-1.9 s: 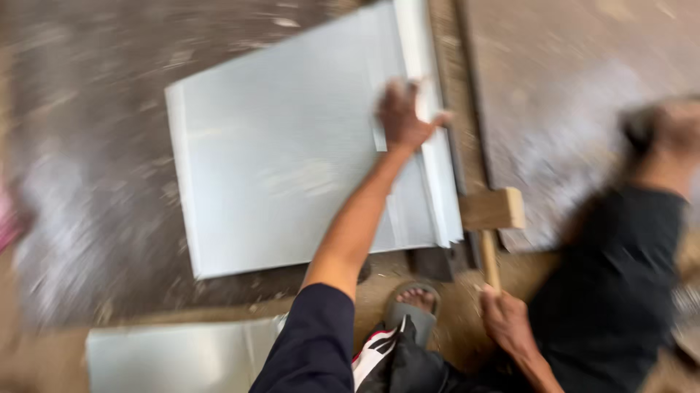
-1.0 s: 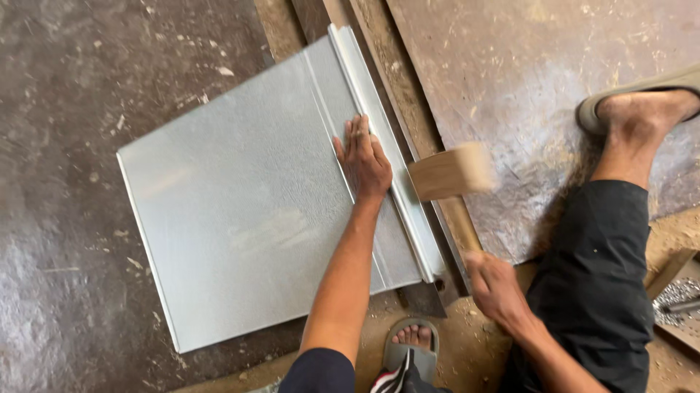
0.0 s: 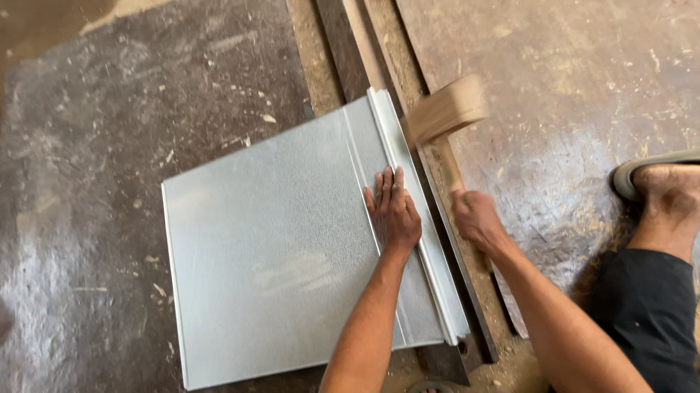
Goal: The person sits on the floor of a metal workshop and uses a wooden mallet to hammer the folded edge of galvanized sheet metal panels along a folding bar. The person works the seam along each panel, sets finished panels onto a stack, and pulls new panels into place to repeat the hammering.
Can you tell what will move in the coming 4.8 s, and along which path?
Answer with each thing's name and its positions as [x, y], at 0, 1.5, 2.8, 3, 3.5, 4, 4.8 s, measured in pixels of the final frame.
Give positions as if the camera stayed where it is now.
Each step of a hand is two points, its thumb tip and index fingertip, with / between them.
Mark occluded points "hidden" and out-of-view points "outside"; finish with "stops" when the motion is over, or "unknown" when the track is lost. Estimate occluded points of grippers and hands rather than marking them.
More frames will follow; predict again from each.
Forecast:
wooden mallet: [444, 111] [495, 278] outside [528, 317] [648, 314] [634, 332] [507, 304]
galvanized sheet metal panel: [306, 251] [289, 225] [283, 227] [282, 227] [281, 225] [281, 234] [282, 231]
left hand: [404, 191]/[399, 168] [409, 201]/[420, 181] unknown
right hand: [459, 186]/[462, 215] [512, 362]/outside outside outside [535, 389]/outside outside outside

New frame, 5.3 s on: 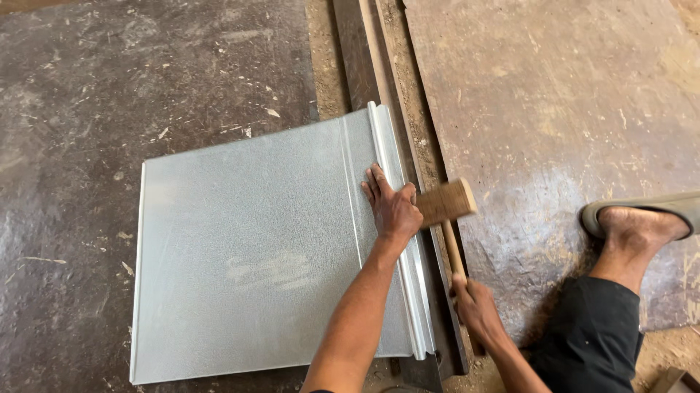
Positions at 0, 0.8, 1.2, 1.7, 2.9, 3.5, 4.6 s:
wooden mallet: [444, 203] [465, 37] [441, 105] [432, 98] [427, 99] [469, 183] [528, 279]
galvanized sheet metal panel: [279, 251] [278, 242] [275, 241] [278, 247] [283, 242] [286, 235] [287, 236]
left hand: [406, 205]/[411, 203] [403, 201]/[409, 201] [409, 202]/[413, 198] [404, 199]/[410, 198] [403, 200]/[409, 187] [378, 193]/[380, 176] [379, 193]/[380, 176]
right hand: [458, 277]/[455, 302] [444, 156]/[442, 174] [447, 202]/[448, 221] [452, 183]/[443, 206] [437, 172]/[436, 200] [470, 273]/[464, 299] [505, 382]/outside

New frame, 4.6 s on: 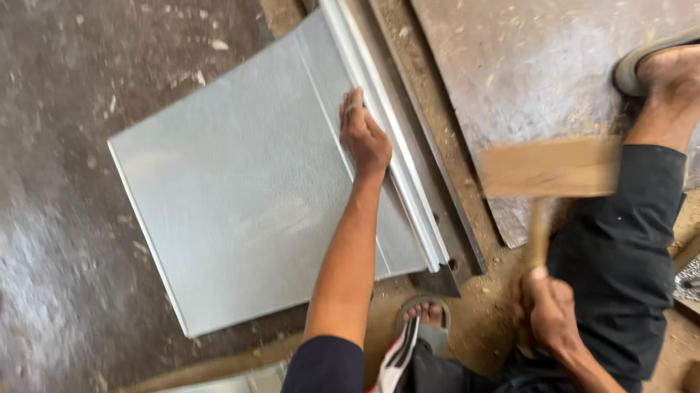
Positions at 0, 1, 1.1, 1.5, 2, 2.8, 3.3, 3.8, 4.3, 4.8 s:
wooden mallet: [549, 168] [429, 12] outside outside outside outside [433, 28] [450, 75] [462, 132] [625, 152]
galvanized sheet metal panel: [273, 186] [262, 186] [263, 189] [261, 190] [259, 187] [258, 187] [260, 187] [257, 189] [262, 188] [256, 191]
left hand: [362, 111]/[358, 89] [364, 102]/[356, 80] [363, 101]/[355, 79] [363, 102]/[355, 78] [362, 101]/[354, 80] [359, 101]/[352, 79] [360, 102]/[352, 79] [360, 103]/[352, 79] [361, 103]/[356, 82] [393, 154]/[381, 130]
right hand: [529, 277]/[512, 299] [449, 119]/[450, 146] [460, 100]/[453, 122] [430, 80]/[432, 109] [420, 64]/[422, 86] [432, 80]/[432, 103] [448, 135]/[452, 152] [466, 172]/[469, 197] [487, 229]/[488, 251] [547, 257]/[526, 276]

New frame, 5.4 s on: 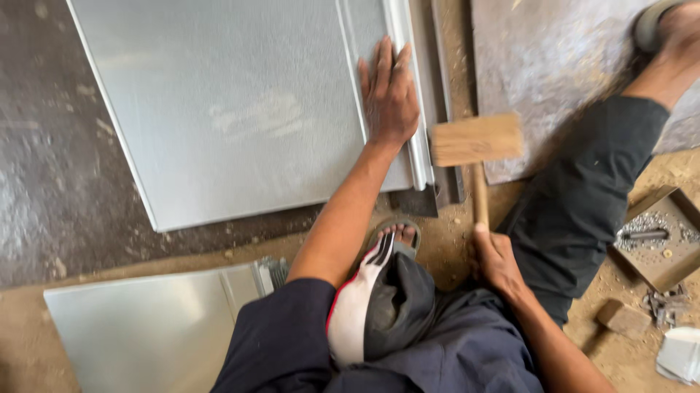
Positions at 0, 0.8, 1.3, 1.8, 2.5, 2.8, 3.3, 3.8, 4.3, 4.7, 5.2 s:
wooden mallet: [476, 140] [504, 103] [563, 9] outside [540, 85] stops
galvanized sheet metal panel: [249, 82] [223, 79] [216, 78] [220, 69] [254, 92] [285, 110] [389, 65] outside outside outside outside
left hand: [406, 76]/[406, 48] [409, 68]/[404, 33] [409, 66]/[405, 33] [409, 70]/[405, 36] [356, 162]/[362, 159] [302, 201]/[318, 197] [308, 176]/[318, 167] [490, 134]/[489, 126] [479, 136]/[484, 129] [478, 135]/[481, 128] [479, 141]/[484, 127]
right hand: [492, 226]/[483, 249] [501, 196]/[489, 217] [510, 117]/[494, 135] [473, 72]/[468, 91] [448, 129]/[462, 113] [421, 118]/[441, 105] [518, 105]/[529, 88] outside outside outside [501, 98]/[511, 83]

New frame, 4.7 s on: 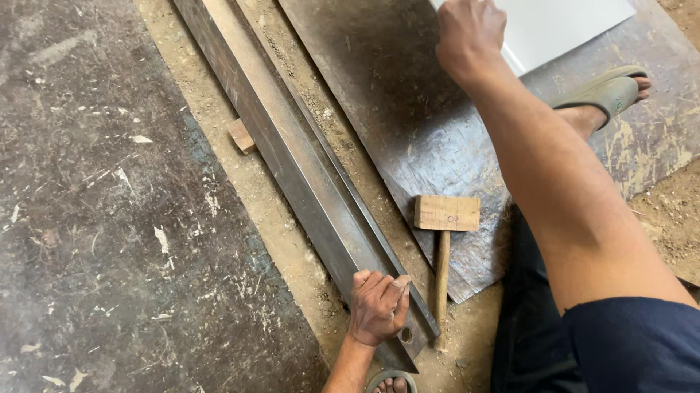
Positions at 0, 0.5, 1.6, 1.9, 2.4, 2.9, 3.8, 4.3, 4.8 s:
galvanized sheet metal panel: [547, 20] [499, 58] stops
galvanized sheet metal panel: hidden hidden outside outside outside outside hidden outside [253, 262]
left hand: [407, 285]/[407, 277] [408, 296]/[407, 283] outside outside outside outside outside outside [270, 330]/[270, 323]
right hand: [451, 39]/[450, 27] [414, 244]/[418, 227] [460, 338]/[462, 336] [456, 339]/[459, 337] [426, 303]/[432, 302] unknown

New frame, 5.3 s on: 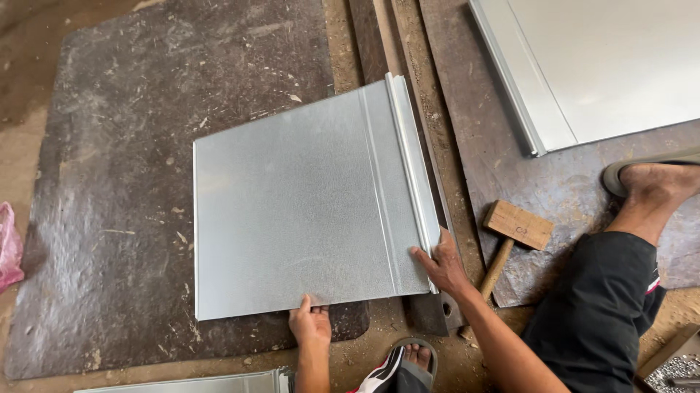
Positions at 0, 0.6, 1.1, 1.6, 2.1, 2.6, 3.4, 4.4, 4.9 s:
wooden mallet: [518, 225] [518, 225] [518, 225] [518, 225] [507, 185] [459, 86] [469, 198] [509, 255] [511, 259]
galvanized sheet metal panel: [312, 207] [322, 203] [326, 204] [322, 204] [317, 208] [321, 203] [317, 193] [314, 196] [303, 199]
left hand: [304, 298]/[304, 295] [336, 267]/[335, 267] [408, 167]/[393, 151] [412, 174]/[402, 157] [411, 172]/[403, 154] [409, 174]/[404, 155] [406, 179]/[405, 158] [419, 191]/[426, 159] [412, 183]/[421, 176]
right hand: [412, 250]/[427, 238] [640, 189]/[681, 158] [599, 233]/[605, 220] [496, 281]/[491, 291] [494, 234]/[491, 258] [456, 167]/[451, 192] [482, 272]/[482, 300] [509, 327]/[500, 355] [510, 329]/[500, 357]

